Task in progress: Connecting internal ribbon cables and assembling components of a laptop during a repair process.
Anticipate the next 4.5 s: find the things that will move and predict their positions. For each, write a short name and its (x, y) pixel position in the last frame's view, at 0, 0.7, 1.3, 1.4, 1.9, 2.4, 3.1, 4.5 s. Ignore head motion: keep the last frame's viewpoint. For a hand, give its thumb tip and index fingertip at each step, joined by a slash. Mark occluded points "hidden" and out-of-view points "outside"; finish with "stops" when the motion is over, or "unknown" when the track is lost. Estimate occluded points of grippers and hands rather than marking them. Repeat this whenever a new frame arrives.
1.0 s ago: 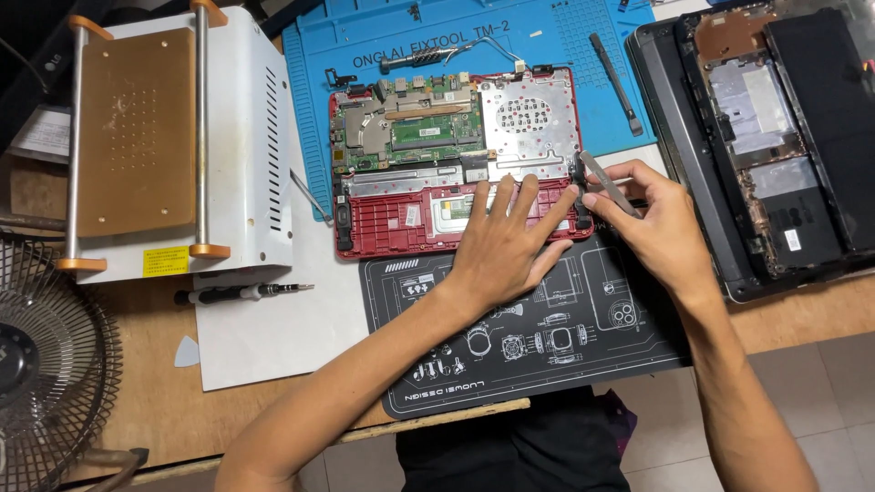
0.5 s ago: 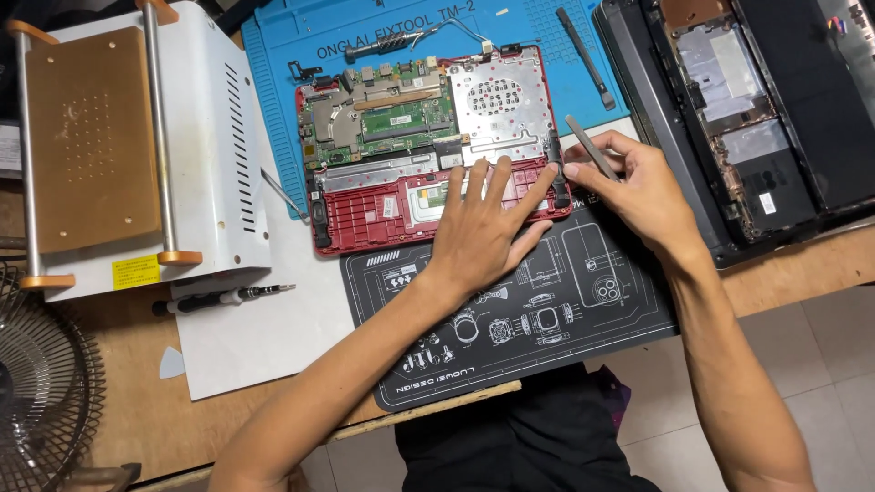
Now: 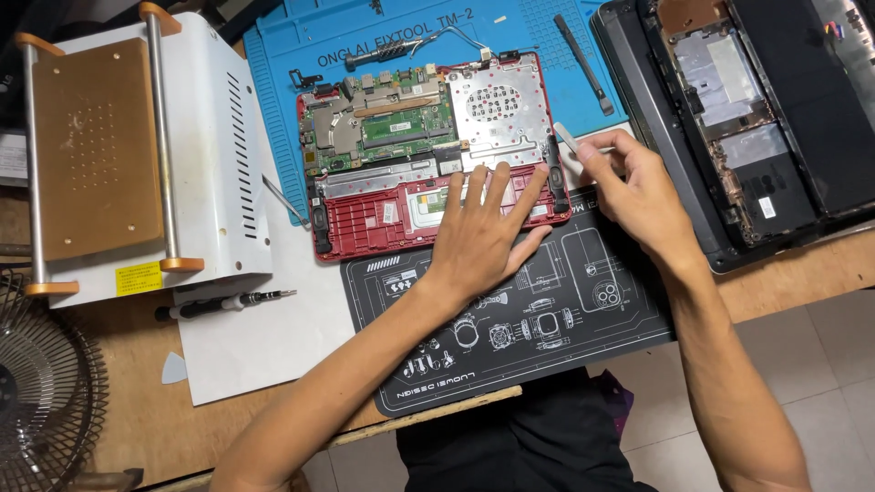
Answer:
metal tweezers: (577, 150) (584, 118) (584, 116) (585, 117) (587, 115) (590, 115) (591, 119) (611, 158)
left hand: (546, 226)/(543, 171) (544, 227)/(531, 169) (540, 224)/(530, 171) (541, 223)/(529, 171) (541, 224)/(530, 171) (540, 225)/(528, 172) (538, 227)/(527, 187) (444, 274)/(455, 243)
right hand: (581, 150)/(576, 148) (595, 139)/(588, 110) (589, 136)/(589, 112) (589, 135)/(589, 110) (591, 136)/(589, 110) (596, 135)/(592, 111) (590, 133)/(591, 113) (417, 76)/(432, 70)

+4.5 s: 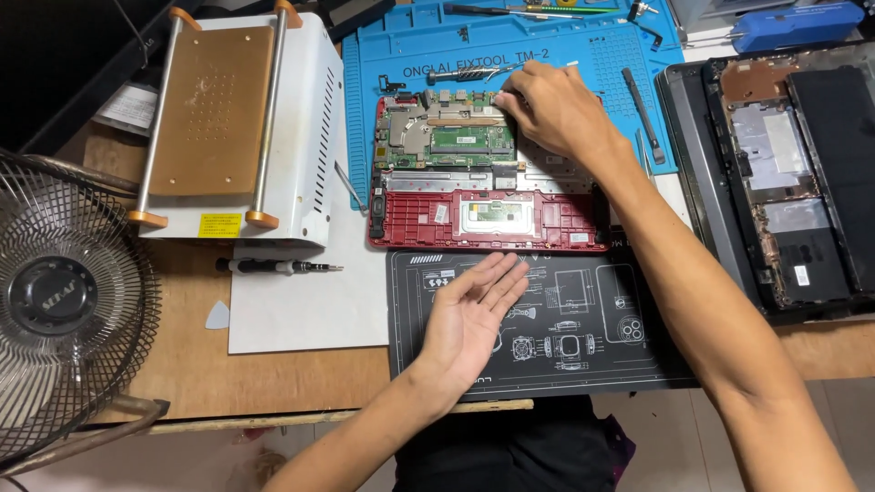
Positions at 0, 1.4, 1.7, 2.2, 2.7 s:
red laptop chassis with exposed motherboard: (489, 171) (509, 214) (507, 190) (499, 175) (509, 172)
left hand: (493, 275)/(503, 253) (447, 247)/(447, 238) (431, 174)/(446, 174) (468, 94)/(448, 98) (508, 99)/(502, 91)
right hand: (496, 99)/(509, 97) (541, 130)/(555, 143) (572, 142)/(575, 156) (578, 236)/(581, 236) (557, 255)/(548, 253)

